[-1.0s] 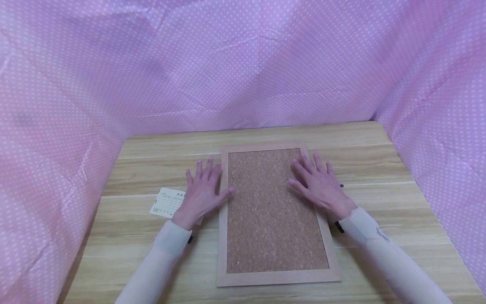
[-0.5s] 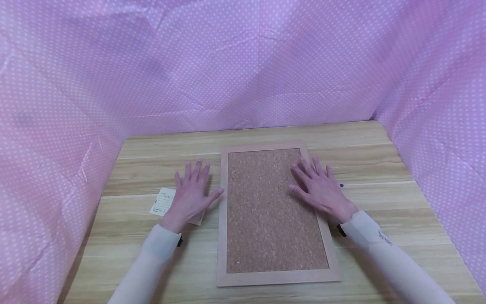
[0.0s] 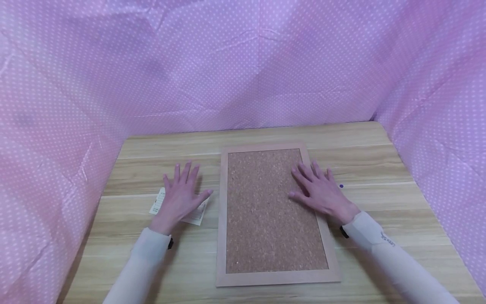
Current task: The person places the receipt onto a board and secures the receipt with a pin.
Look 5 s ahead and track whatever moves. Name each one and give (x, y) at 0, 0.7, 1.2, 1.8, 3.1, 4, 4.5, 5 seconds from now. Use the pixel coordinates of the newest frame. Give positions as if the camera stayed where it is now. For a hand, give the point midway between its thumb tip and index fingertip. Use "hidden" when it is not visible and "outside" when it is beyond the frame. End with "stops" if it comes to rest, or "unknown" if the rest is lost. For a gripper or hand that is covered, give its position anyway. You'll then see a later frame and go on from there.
left hand: (202, 179) (183, 183) (171, 190) (163, 197) (163, 205) (153, 200) (149, 199) (149, 197)

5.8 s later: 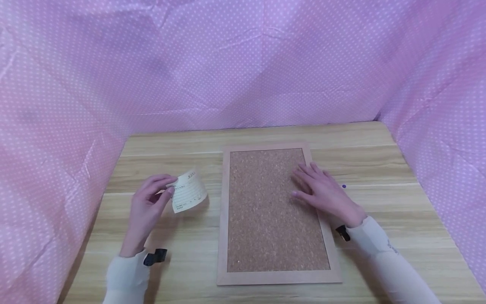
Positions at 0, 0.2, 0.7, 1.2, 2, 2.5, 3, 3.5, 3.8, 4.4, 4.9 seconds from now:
pale yellow paper receipt: (188, 193) (198, 187) (221, 184) (239, 184) (252, 186) (255, 186) (261, 182) (264, 183) (266, 185) (268, 189) (268, 190)
left hand: (170, 186) (179, 184) (204, 181) (223, 180) (238, 181) (236, 180) (234, 177) (240, 181) (243, 181) (246, 186) (246, 186)
right hand: (293, 183) (292, 181) (289, 176) (284, 172) (277, 169) (278, 165) (284, 171) (285, 178) (286, 180) (288, 183) (288, 184)

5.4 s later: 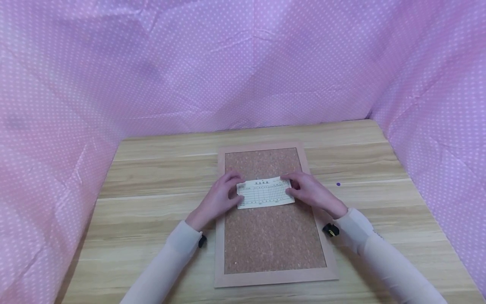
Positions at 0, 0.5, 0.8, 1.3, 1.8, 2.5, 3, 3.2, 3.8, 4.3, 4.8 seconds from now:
small blue push pin: (338, 184) (338, 184) (338, 184) (338, 184) (338, 184) (338, 184) (338, 184) (338, 184) (338, 184) (337, 184) (330, 178)
right hand: (283, 185) (283, 188) (287, 189) (299, 183) (322, 178) (340, 178) (342, 179) (340, 182) (340, 185) (340, 186) (332, 179)

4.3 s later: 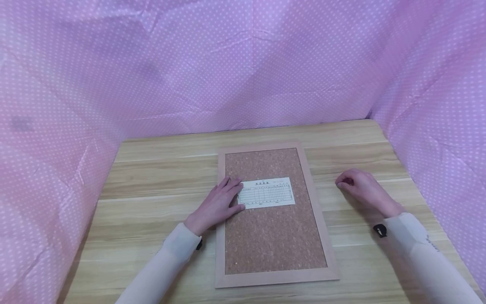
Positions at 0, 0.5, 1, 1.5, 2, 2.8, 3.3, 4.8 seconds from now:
small blue push pin: (337, 183) (330, 177) (319, 174) (304, 173) (290, 175) (272, 176) (266, 179) (263, 182)
right hand: (339, 185) (332, 179) (319, 174) (305, 173) (291, 175) (272, 176) (265, 178) (261, 182)

